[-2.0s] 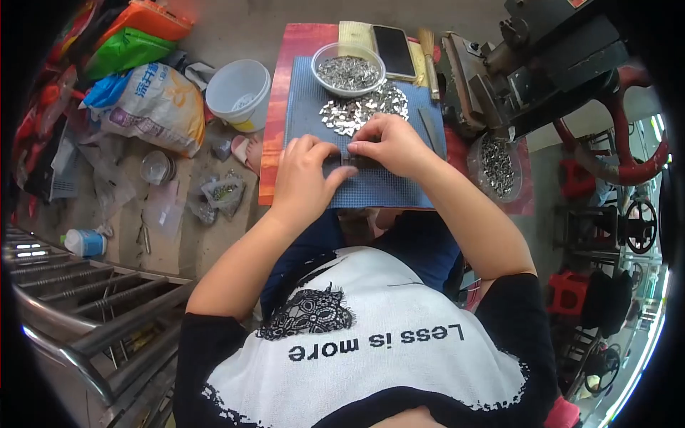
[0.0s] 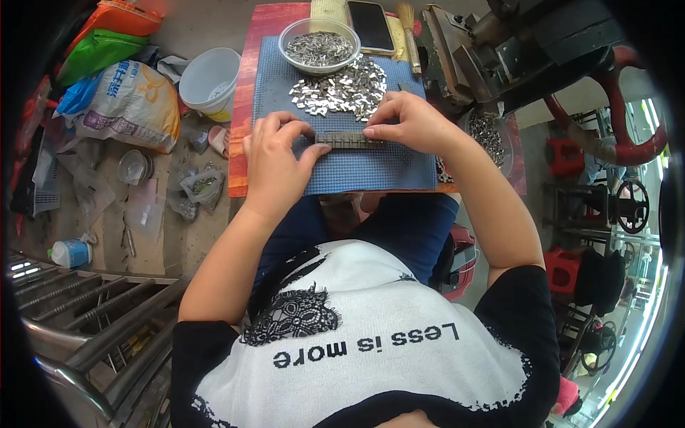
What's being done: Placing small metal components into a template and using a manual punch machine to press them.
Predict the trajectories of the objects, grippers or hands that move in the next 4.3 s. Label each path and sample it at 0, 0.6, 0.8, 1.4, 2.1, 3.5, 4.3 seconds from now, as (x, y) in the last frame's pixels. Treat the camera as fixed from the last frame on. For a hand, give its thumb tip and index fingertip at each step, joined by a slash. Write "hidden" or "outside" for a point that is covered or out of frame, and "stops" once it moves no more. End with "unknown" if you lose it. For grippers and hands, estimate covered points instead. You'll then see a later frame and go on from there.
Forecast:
slotted metal template bar: (349, 140) (351, 140) (350, 141) (353, 139) (342, 146) (462, 69) (470, 74)
flat metal cover strip: (400, 88) (400, 88) (403, 91) (410, 100) (340, 139) (468, 66) (476, 72)
left hand: (323, 148)/(308, 138) (322, 148)/(308, 137) (320, 149)/(306, 136) (322, 146)/(311, 133) (321, 142)/(312, 136) (473, 101)/(449, 29) (483, 111)/(453, 26)
right hand: (368, 138)/(368, 130) (384, 136)/(385, 130) (365, 82)/(367, 81) (409, 115)/(419, 113) (364, 152)/(360, 133) (478, 78)/(481, 74) (602, 132)/(621, 162)

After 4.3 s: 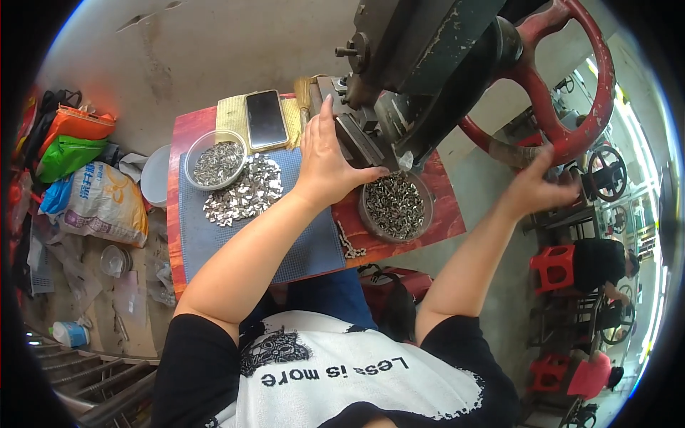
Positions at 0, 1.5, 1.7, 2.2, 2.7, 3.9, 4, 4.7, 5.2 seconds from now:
slotted metal template bar: (358, 141) (357, 143) (357, 143) (358, 142) (395, 200) (265, 242) stops
flat metal cover strip: (362, 137) (361, 141) (362, 141) (366, 141) (415, 181) (264, 203) stops
left hand: (382, 173)/(328, 97) (382, 176)/(323, 99) (380, 176)/(324, 97) (375, 169)/(330, 89) (393, 223)/(401, 139) (245, 249)/(240, 235) (243, 237)/(241, 225) (254, 215)/(251, 210) (240, 245)/(236, 238)
right hand: (530, 134)/(563, 155) (540, 142)/(562, 160) (419, 133)/(433, 113) (379, 140)/(381, 125) (406, 186)/(410, 180) (276, 213)/(280, 207) (276, 215)/(280, 209) (290, 238)/(291, 231) (283, 214)/(286, 210)

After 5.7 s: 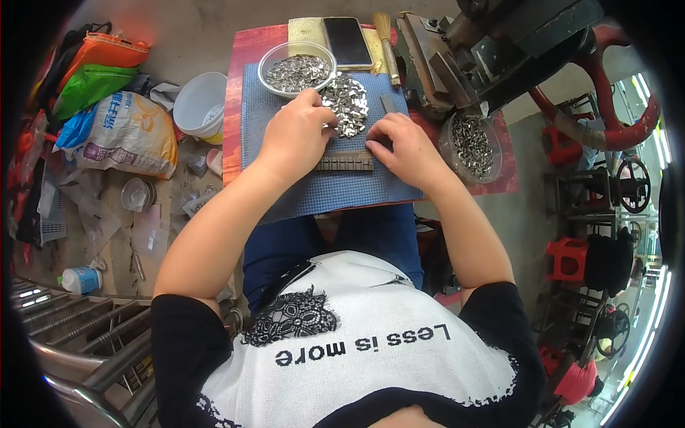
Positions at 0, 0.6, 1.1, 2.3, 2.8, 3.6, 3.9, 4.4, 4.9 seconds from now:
slotted metal template bar: (345, 163) (342, 163) (344, 163) (345, 162) (338, 163) (342, 162) (329, 165) stops
left hand: (328, 132)/(329, 122) (318, 153)/(316, 145) (319, 160)/(319, 151) (322, 161)/(317, 155) (319, 164)/(317, 155) (323, 164)/(320, 156) (314, 159)/(313, 151) (314, 175)/(310, 155) (315, 175)/(311, 161)
right hand: (372, 144)/(375, 138) (363, 161)/(364, 154) (359, 134)/(360, 129) (354, 131)/(356, 124) (346, 145)/(350, 138) (343, 134)/(344, 129) (344, 158)/(346, 150) (352, 166)/(351, 156) (348, 169)/(345, 160)

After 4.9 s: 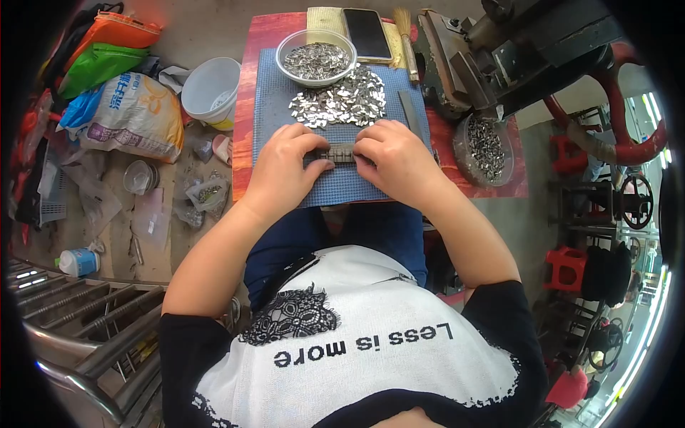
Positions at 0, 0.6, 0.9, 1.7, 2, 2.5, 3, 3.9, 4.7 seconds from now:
slotted metal template bar: (341, 155) (349, 155) (349, 155) (349, 155) (349, 155) (349, 155) (349, 155) (349, 155) (323, 153)
left hand: (327, 165)/(324, 150) (305, 111)/(299, 86) (305, 79)/(297, 66) (326, 67)/(325, 57) (326, 64)/(328, 54) (320, 55)/(323, 45) (321, 57)/(312, 50) (314, 74)/(299, 60) (324, 161)/(309, 150)
right hand: (361, 161)/(359, 152) (386, 126)/(401, 127) (384, 136)/(396, 137) (325, 53)/(335, 57) (320, 51)/(327, 52) (318, 42)/(326, 53) (316, 43)/(319, 47) (323, 56)/(327, 62) (323, 145)/(328, 134)

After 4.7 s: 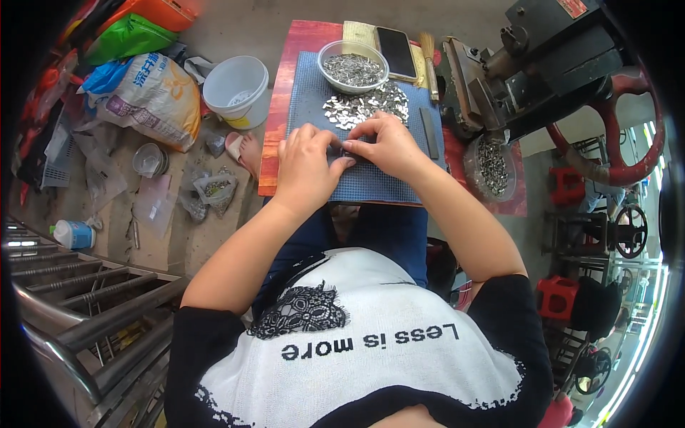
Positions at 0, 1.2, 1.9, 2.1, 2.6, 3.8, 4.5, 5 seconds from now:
slotted metal template bar: (349, 154) (360, 155) (364, 156) (366, 156) (371, 156) (374, 158) (362, 160) (409, 136)
flat metal cover strip: (429, 133) (429, 133) (429, 133) (429, 133) (429, 133) (428, 122) (364, 153) (418, 129)
left hand: (348, 162)/(335, 150) (348, 163)/(337, 150) (347, 163)/(336, 150) (346, 163)/(336, 149) (345, 162)/(335, 148) (346, 162)/(336, 148) (344, 155)/(337, 150) (395, 139)/(387, 112)
right hand: (348, 147)/(353, 139) (367, 151)/(373, 146) (374, 152)/(380, 147) (380, 154)/(385, 148) (397, 157)/(400, 152) (427, 134)/(437, 129) (377, 167)/(376, 153) (433, 150)/(437, 135)

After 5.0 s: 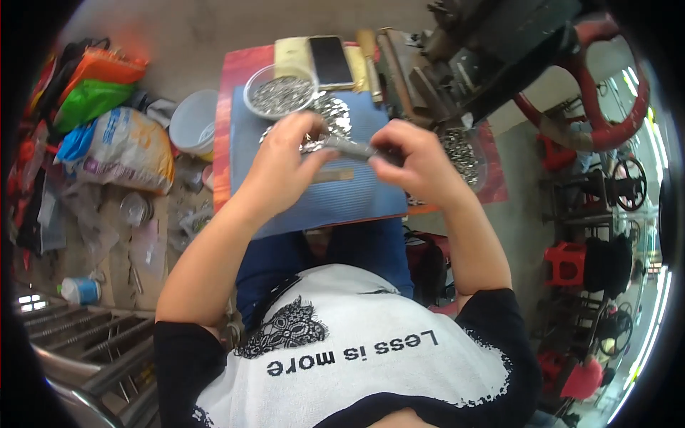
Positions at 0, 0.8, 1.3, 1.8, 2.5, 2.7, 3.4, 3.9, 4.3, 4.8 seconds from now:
slotted metal template bar: (351, 152) (430, 96) (435, 97) (425, 74) (433, 98) (434, 96) (463, 151) (480, 149) (354, 177) (313, 185)
flat metal cover strip: (351, 146) (439, 93) (444, 93) (432, 71) (441, 95) (443, 92) (475, 143) (379, 143) (379, 132) (379, 132)
left hand: (337, 158)/(324, 131) (445, 127)/(413, 54) (449, 130)/(410, 52) (436, 101)/(402, 27) (447, 132)/(405, 49) (447, 129)/(408, 47) (455, 177)/(470, 93) (382, 163)/(367, 109) (306, 150)/(303, 142) (294, 162)/(292, 155)
right hand: (380, 161)/(381, 143) (456, 82)/(453, 90) (581, 122)/(607, 151) (627, 108)/(629, 111) (598, 125)/(609, 126) (588, 124)/(599, 129) (475, 154)/(473, 158) (491, 140)/(474, 140) (365, 191)/(364, 170) (329, 193)/(325, 175)

